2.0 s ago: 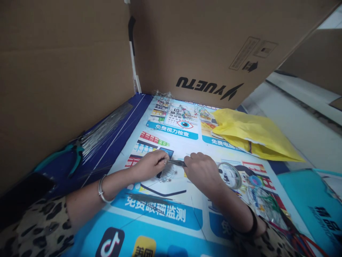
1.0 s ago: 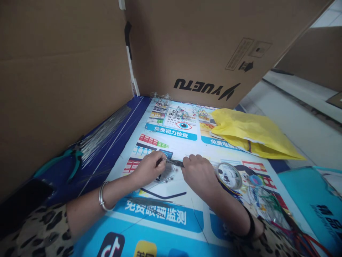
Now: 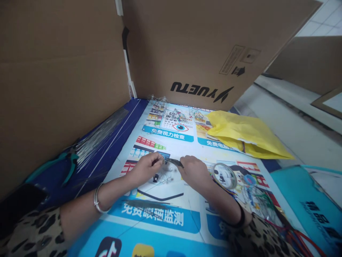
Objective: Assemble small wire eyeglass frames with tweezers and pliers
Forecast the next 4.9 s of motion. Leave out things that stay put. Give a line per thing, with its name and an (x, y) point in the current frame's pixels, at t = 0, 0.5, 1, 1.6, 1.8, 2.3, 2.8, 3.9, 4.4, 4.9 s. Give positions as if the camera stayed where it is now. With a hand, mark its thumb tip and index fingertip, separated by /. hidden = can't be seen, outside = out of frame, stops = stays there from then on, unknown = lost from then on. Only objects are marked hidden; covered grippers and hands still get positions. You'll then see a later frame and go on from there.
left hand: (161, 163)/(161, 167) (160, 164)/(161, 168) (160, 164)/(161, 168) (162, 164)/(161, 167) (161, 161)/(160, 165) (162, 161)/(160, 165) (162, 162)/(161, 164) (160, 159)/(159, 161) (155, 158)/(151, 168) (159, 167)/(158, 162)

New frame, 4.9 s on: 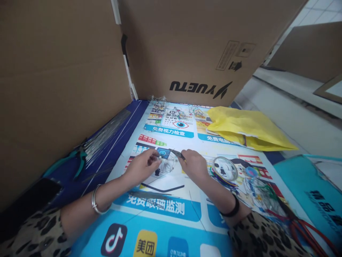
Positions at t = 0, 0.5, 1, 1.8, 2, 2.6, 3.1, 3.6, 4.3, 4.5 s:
small silver wire frame assembly: (165, 166) (165, 165) (165, 166) (166, 166) (166, 166) (165, 165) (164, 165) (163, 164) (164, 155) (164, 155)
left hand: (160, 161)/(159, 156) (159, 159)/(162, 156) (160, 158)/(160, 160) (161, 154)/(160, 161) (160, 154)/(160, 160) (159, 153)/(160, 160) (159, 154)/(158, 159) (161, 155)/(159, 156) (164, 149)/(162, 146) (163, 150)/(161, 149)

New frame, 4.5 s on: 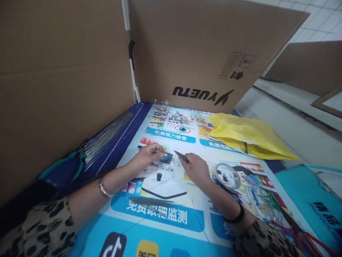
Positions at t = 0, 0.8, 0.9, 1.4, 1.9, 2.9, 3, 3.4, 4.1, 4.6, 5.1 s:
needle-nose pliers with yellow-black handles: (184, 158) (185, 157) (185, 158) (186, 158) (186, 159) (186, 159) (186, 159) (187, 158) (187, 158) (186, 160) (180, 149)
small silver wire frame assembly: (167, 160) (167, 157) (167, 157) (167, 158) (168, 164) (171, 161) (171, 161) (172, 162) (170, 170) stops
left hand: (167, 154)/(163, 154) (167, 154)/(163, 153) (167, 154)/(163, 153) (168, 155)/(163, 154) (169, 158)/(165, 157) (167, 162)/(166, 159) (167, 162)/(166, 159) (168, 161)/(164, 160) (168, 164)/(167, 163) stops
right hand: (181, 158)/(185, 163) (181, 158)/(185, 163) (181, 158)/(185, 163) (181, 158)/(185, 163) (181, 159)/(185, 163) (182, 159)/(185, 164) (182, 159)/(185, 164) (182, 158)/(186, 163) (182, 159)/(187, 164) (183, 160)/(185, 164) (172, 154)/(170, 150)

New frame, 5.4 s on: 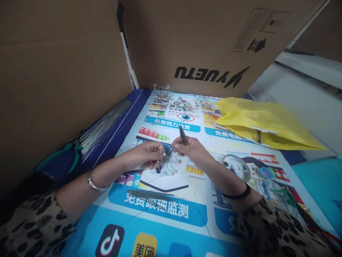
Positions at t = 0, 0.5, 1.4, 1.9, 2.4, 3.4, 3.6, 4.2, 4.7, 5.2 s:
needle-nose pliers with yellow-black handles: (184, 138) (187, 138) (189, 138) (189, 137) (190, 138) (192, 137) (192, 137) (188, 149) (190, 147) (184, 138)
small silver wire frame assembly: (169, 161) (169, 159) (169, 159) (169, 159) (169, 161) (169, 157) (169, 157) (168, 155) stops
right hand: (173, 145)/(174, 146) (175, 145)/(174, 147) (176, 146)/(173, 147) (177, 146)/(174, 146) (177, 145)/(175, 145) (178, 143)/(176, 143) (178, 143)/(176, 142) (177, 148)/(174, 146) (177, 145)/(175, 144) (174, 137)/(172, 137)

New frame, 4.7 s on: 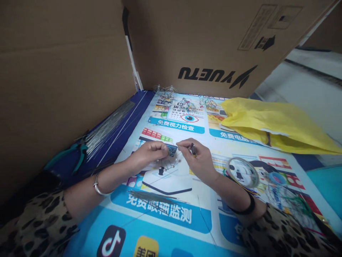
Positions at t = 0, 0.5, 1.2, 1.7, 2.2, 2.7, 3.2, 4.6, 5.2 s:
needle-nose pliers with yellow-black handles: (193, 149) (188, 139) (178, 147) (178, 147) (180, 148) (182, 148) (180, 153) (182, 150) (184, 150)
small silver wire frame assembly: (169, 158) (169, 156) (166, 148) (167, 149) (169, 150) (173, 150) (176, 152) (171, 149) (172, 148)
left hand: (171, 152)/(166, 157) (172, 149)/(167, 153) (163, 142)/(162, 146) (164, 143)/(166, 145) (167, 146)/(167, 148) (170, 146)/(172, 137) (173, 150)/(176, 155) (167, 140)/(166, 143) (168, 140)/(166, 143)
right hand: (180, 146)/(177, 146) (177, 138)/(174, 138) (177, 150)/(183, 155) (176, 150)/(183, 151) (178, 151)/(187, 152) (182, 153)/(189, 152) (180, 158)/(187, 156) (182, 155)/(189, 154) (183, 155)/(191, 155)

